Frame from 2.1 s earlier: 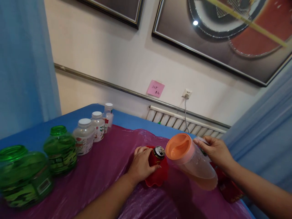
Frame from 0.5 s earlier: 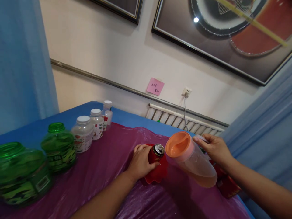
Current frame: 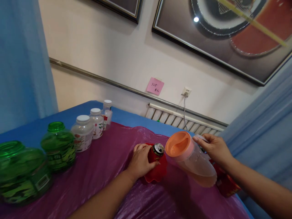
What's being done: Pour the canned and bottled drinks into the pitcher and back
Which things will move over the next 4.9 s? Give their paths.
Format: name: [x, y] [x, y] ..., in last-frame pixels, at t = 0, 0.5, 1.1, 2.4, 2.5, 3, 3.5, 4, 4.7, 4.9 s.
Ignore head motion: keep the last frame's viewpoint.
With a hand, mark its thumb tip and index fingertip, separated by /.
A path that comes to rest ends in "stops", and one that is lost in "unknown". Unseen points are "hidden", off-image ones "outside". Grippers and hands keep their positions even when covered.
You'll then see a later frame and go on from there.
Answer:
clear pitcher with orange lid: [191, 159] [190, 159] [190, 160] [189, 160] [188, 160] [185, 158] [192, 159] [201, 161] stops
red soda can with black top band: [156, 153] [155, 153] [156, 153] [155, 153] [155, 154] [153, 153] [151, 149] [154, 149] [171, 164] [202, 191]
left hand: [158, 163]/[155, 150] [158, 164]/[155, 149] [157, 164]/[154, 149] [158, 164]/[155, 149] [158, 164]/[155, 149] [155, 162]/[153, 148] [154, 155]/[150, 143] [159, 154]/[153, 142] [166, 169]/[165, 151] [162, 161]/[164, 145]
right hand: [193, 137]/[204, 147] [193, 137]/[202, 147] [192, 138]/[203, 148] [191, 139]/[201, 148] [191, 139]/[201, 148] [201, 142]/[203, 152] [213, 154]/[210, 164] [230, 181]/[233, 175] [163, 168]/[174, 154] [195, 196]/[202, 178]

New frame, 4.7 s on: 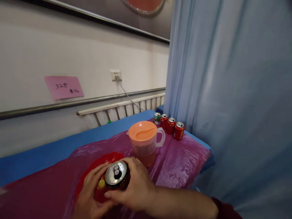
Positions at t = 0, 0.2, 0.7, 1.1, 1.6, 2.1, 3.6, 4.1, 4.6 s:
red soda can with black top band: [118, 178] [156, 174] [191, 140] [192, 144] stops
green plastic tea bottle: hidden hidden hidden hidden hidden hidden hidden [46, 204] [94, 175]
left hand: [117, 188]/[109, 168] [108, 184]/[104, 164] unknown
right hand: [104, 197]/[116, 166] [149, 189]/[153, 163] [187, 138]/[193, 133] [189, 143]/[196, 135] outside outside outside unknown

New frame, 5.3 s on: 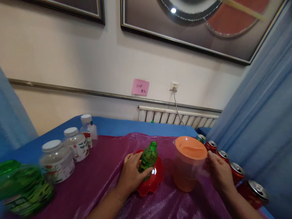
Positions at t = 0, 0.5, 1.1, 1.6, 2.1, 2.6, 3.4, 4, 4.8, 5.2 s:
clear pitcher with orange lid: [188, 163] [189, 154] [186, 151] [186, 151] [186, 150] [186, 149] [184, 150] [184, 150] [182, 149] [183, 148]
left hand: [150, 168]/[147, 155] [151, 170]/[148, 154] [151, 172]/[149, 156] stops
right hand: [208, 153]/[207, 161] [201, 130]/[207, 140] [192, 125]/[206, 133] [187, 125]/[200, 132] [185, 124]/[201, 131] [186, 123]/[201, 129] [184, 123]/[198, 129] [183, 123]/[200, 129] [181, 122]/[198, 129] [182, 121]/[196, 127]

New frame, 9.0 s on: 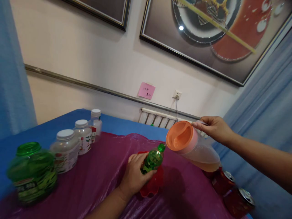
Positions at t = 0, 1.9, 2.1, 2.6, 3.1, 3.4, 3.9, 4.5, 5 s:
clear pitcher with orange lid: [193, 146] [201, 181] stops
green plastic tea bottle: [153, 159] [153, 156] [154, 157] [157, 154] [186, 128] [196, 137] [193, 138] [195, 139] [195, 139]
left hand: [153, 171]/[152, 155] [152, 162]/[145, 149] [152, 164]/[145, 150] [151, 164]/[145, 150] [146, 161]/[144, 148] [145, 160]/[144, 149] [144, 160]/[143, 149] [146, 167]/[148, 156] unknown
right hand: [191, 124]/[202, 131] [235, 173]/[223, 180] [207, 149]/[204, 144] [159, 152]/[156, 144] [188, 122]/[189, 123] [194, 130]/[195, 128] [193, 131]/[194, 129] [185, 123]/[191, 126] outside/[29, 147]

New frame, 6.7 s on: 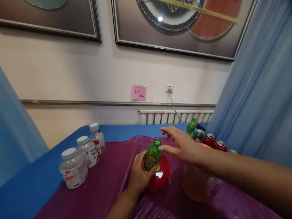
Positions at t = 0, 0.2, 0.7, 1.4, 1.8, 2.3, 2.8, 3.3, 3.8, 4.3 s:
clear pitcher with orange lid: [197, 176] [197, 176] [197, 176] [196, 152] [190, 138] [187, 137] [187, 134] [187, 134] [189, 137] [189, 137]
green plastic tea bottle: [153, 157] [152, 158] [150, 155] [156, 157] [157, 157] [158, 157] stops
right hand: [161, 148]/[159, 132] [211, 139]/[207, 129] [221, 164]/[218, 166] [207, 130]/[208, 138] [190, 116]/[203, 123] [183, 115]/[197, 119] [179, 113]/[193, 117] [181, 113]/[195, 117] [183, 115]/[196, 119] [183, 115]/[198, 119]

